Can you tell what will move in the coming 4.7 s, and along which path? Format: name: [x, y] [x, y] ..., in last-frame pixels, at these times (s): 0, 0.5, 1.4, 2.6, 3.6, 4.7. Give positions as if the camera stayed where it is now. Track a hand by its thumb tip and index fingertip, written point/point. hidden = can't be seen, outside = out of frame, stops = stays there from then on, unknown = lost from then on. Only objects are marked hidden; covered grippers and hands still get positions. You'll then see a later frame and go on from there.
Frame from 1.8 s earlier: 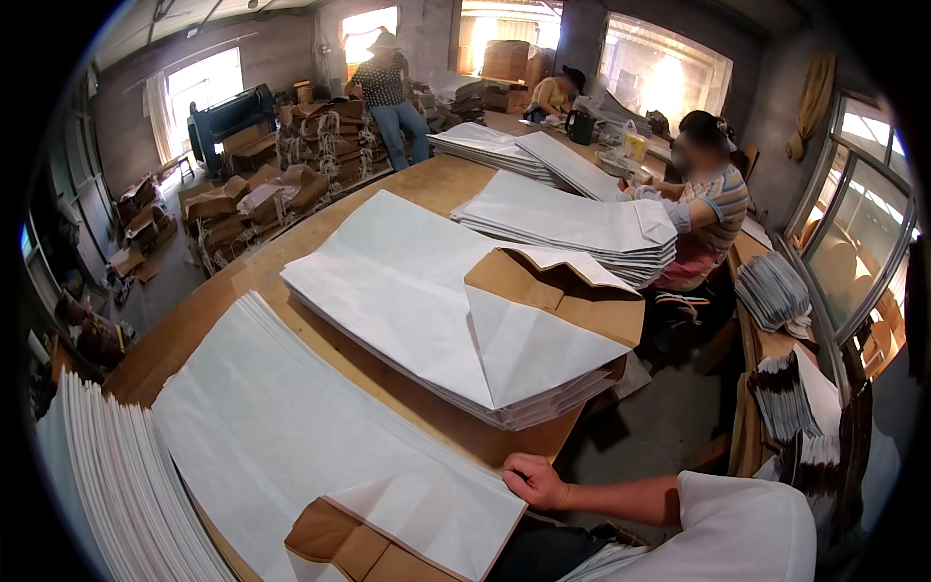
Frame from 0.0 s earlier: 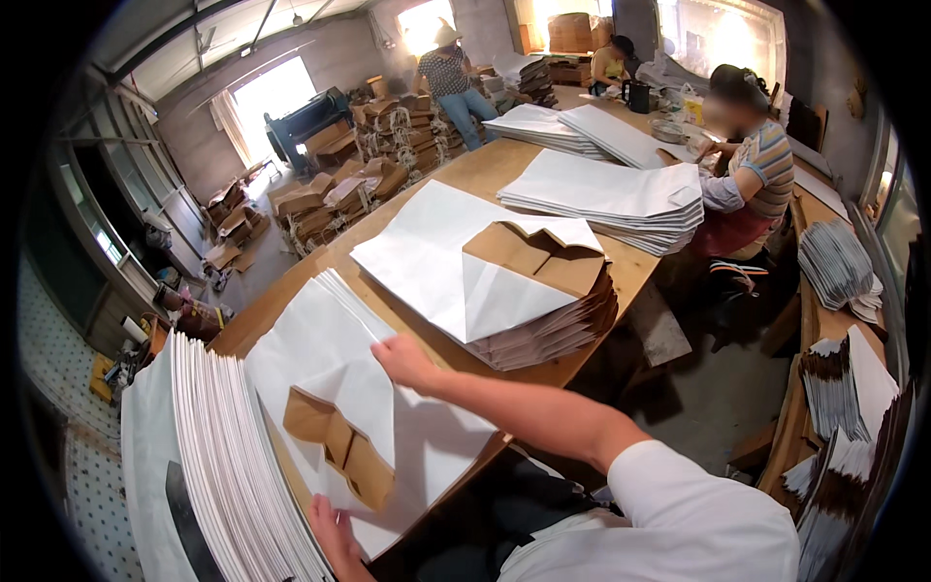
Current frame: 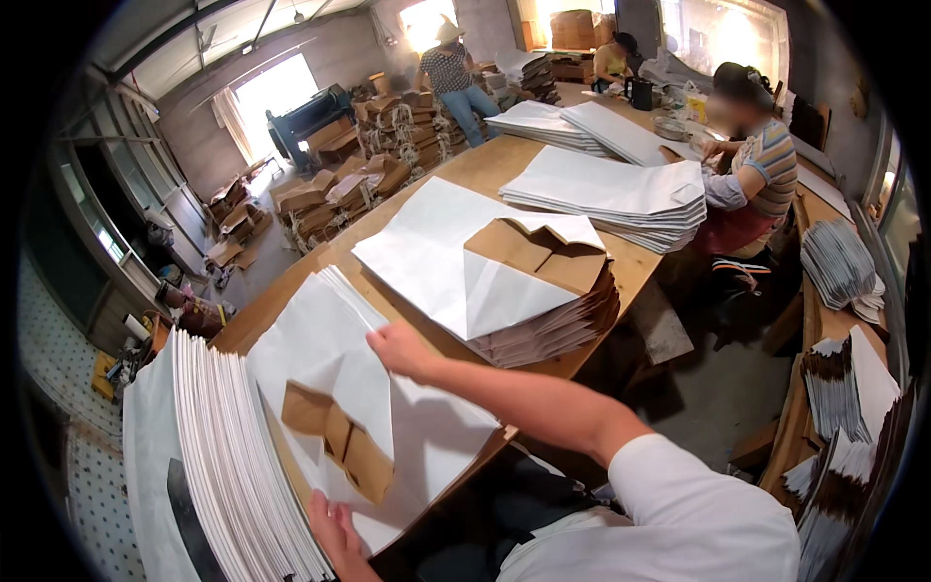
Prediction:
white paper sack with brown lining: [326, 384] [448, 234] [481, 264] [474, 260] stops
left hand: [318, 497]/[317, 490] [416, 337]/[412, 333] [510, 337]/[487, 320] [334, 535]/[334, 525] [330, 517]/[331, 512] [332, 495]/[328, 500]
right hand: [369, 336]/[383, 357] [543, 170]/[550, 186] [555, 263]/[557, 244] [555, 460]/[554, 470] [480, 394]/[447, 381] [439, 367]/[444, 369]

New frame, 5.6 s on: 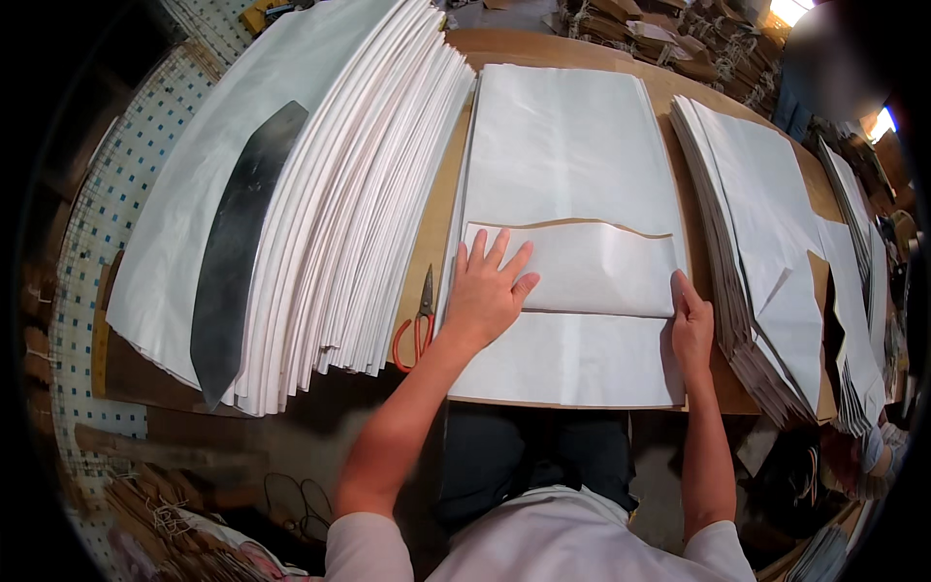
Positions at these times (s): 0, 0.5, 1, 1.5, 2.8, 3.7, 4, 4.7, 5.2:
white paper sack with brown lining: [570, 196] [569, 194] [573, 194] [573, 187] [590, 200] [573, 199] [588, 198] [572, 193] [572, 189]
left hand: [529, 277]/[525, 244] [528, 273]/[517, 237] [526, 273]/[510, 238] [518, 270]/[504, 235] [506, 274]/[499, 238] [511, 273]/[502, 237] [508, 273]/[499, 238] [510, 272]/[482, 235] [505, 272]/[474, 237]
right hand: [680, 303]/[677, 275] [681, 302]/[676, 275] [676, 296]/[673, 275] [678, 281]/[680, 262] [676, 305]/[673, 313] [677, 278]/[690, 258] [643, 276]/[661, 242] stops

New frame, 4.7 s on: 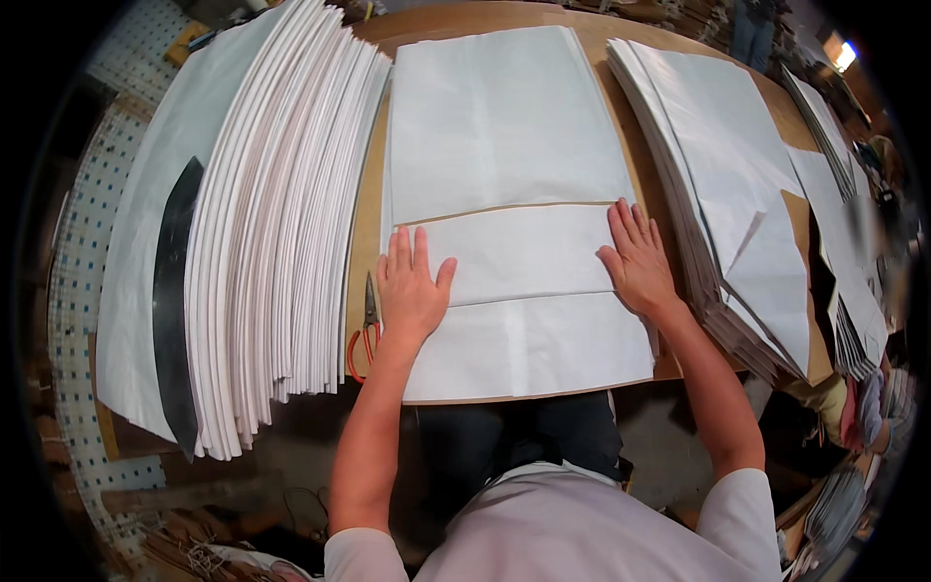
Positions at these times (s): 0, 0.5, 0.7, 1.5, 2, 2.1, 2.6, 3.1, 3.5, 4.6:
white paper sack with brown lining: [500, 167] [499, 163] [511, 160] [518, 156] [510, 148] [512, 151] [510, 160] [506, 156] [516, 188] [530, 197]
left hand: [449, 262]/[415, 230] [444, 264]/[407, 233] [462, 258]/[443, 219] [434, 284]/[412, 246] [442, 265]/[414, 225] [432, 308]/[405, 247] [218, 304]/[161, 272] [455, 224]/[449, 189] [487, 283]/[493, 261] [515, 329]/[525, 294]
right hand: [602, 248]/[615, 207] [594, 247]/[609, 208] [596, 241]/[609, 203] [586, 263]/[610, 223] [614, 243]/[631, 205] [624, 252]/[644, 211] [624, 278]/[649, 240] [543, 217]/[526, 171] [571, 310]/[551, 263] [690, 299]/[683, 264]

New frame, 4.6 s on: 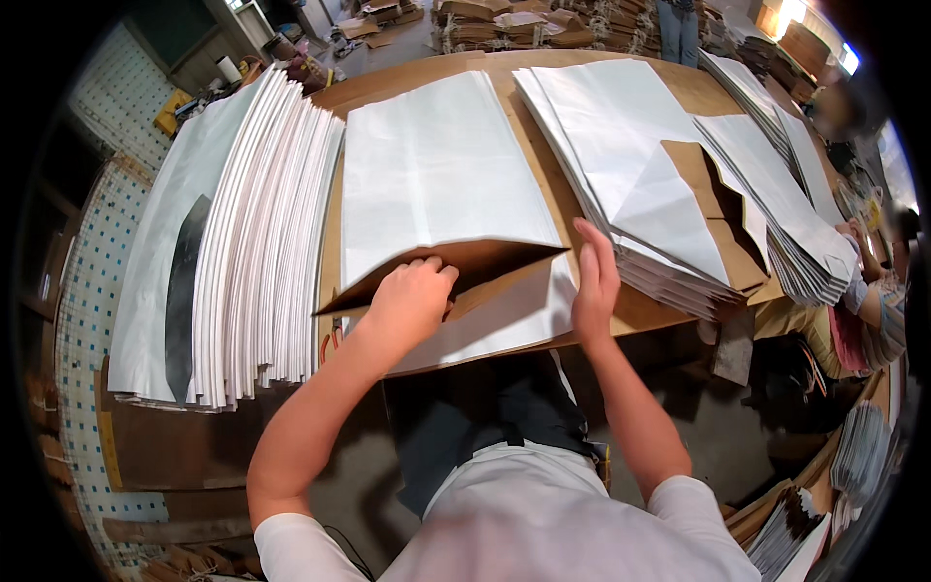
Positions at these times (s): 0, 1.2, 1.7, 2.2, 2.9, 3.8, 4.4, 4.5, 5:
white paper sack with brown lining: [436, 196] [443, 194] [434, 194] [434, 200] [441, 200] [435, 198] [425, 216] stops
left hand: [446, 304]/[451, 275] [532, 281]/[535, 276] [544, 260]/[548, 261] [493, 285]/[492, 281] [541, 272]/[546, 278] [447, 294]/[449, 272] [327, 282]/[368, 265] [326, 283]/[366, 268] [348, 280]/[372, 272]
right hand: [588, 249]/[578, 224] [545, 217]/[519, 217] [527, 215]/[514, 205] [523, 222]/[522, 202] [565, 213]/[545, 203] [514, 214]/[516, 218] [518, 236]/[506, 218] [447, 282]/[430, 272] [368, 309]/[361, 306]

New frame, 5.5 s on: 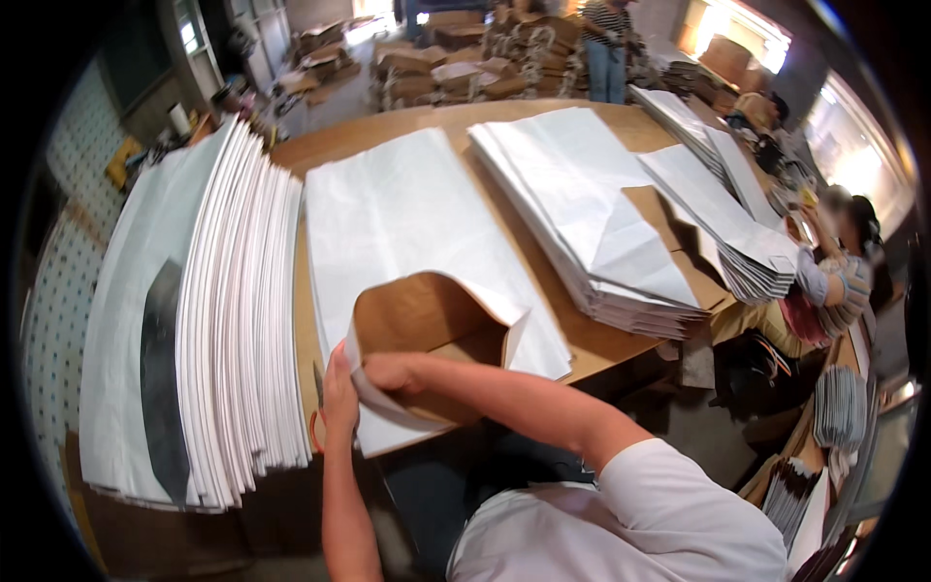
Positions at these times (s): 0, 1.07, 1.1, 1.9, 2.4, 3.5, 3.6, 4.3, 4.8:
left hand: [339, 352]/[350, 341] [353, 350]/[347, 326] [352, 352]/[345, 326] [393, 354]/[377, 324] [403, 347]/[390, 316] [451, 349]/[460, 322] stops
right hand: [349, 390]/[346, 392] [373, 351]/[361, 352] [383, 346]/[369, 344] [470, 319]/[475, 286] unknown

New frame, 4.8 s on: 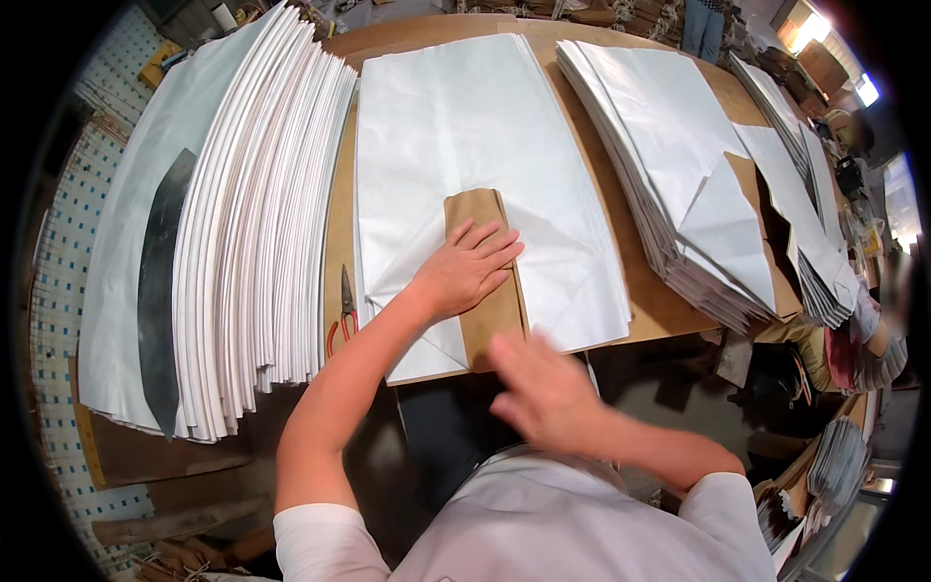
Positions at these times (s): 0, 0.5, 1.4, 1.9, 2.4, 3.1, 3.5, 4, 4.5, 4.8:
white paper sack with brown lining: [468, 192] [470, 187] [466, 188] [471, 193] [469, 186] [479, 179] [464, 180] [471, 178] [490, 182] [508, 188]
flat metal plate with pointed ends: [159, 288] [159, 288] [159, 288] [159, 288] [159, 288] [159, 288] [159, 288] [170, 254] [512, 240] [516, 254]
left hand: [504, 274]/[518, 246] [504, 275]/[514, 255] [509, 271]/[523, 242] [429, 270]/[414, 235] [360, 304]/[344, 259] [380, 285]/[376, 272] [378, 301]/[371, 279] [197, 274]/[140, 249] [443, 316]/[444, 234] [480, 304]/[492, 244]
right hand: [498, 393]/[503, 332] [481, 227]/[491, 192] [489, 190]/[485, 166] [543, 269]/[557, 227] [602, 248]/[597, 233] [592, 227]/[588, 227] [595, 234]/[592, 230] [595, 244]/[602, 227] [541, 311]/[556, 271] [561, 300]/[574, 267]

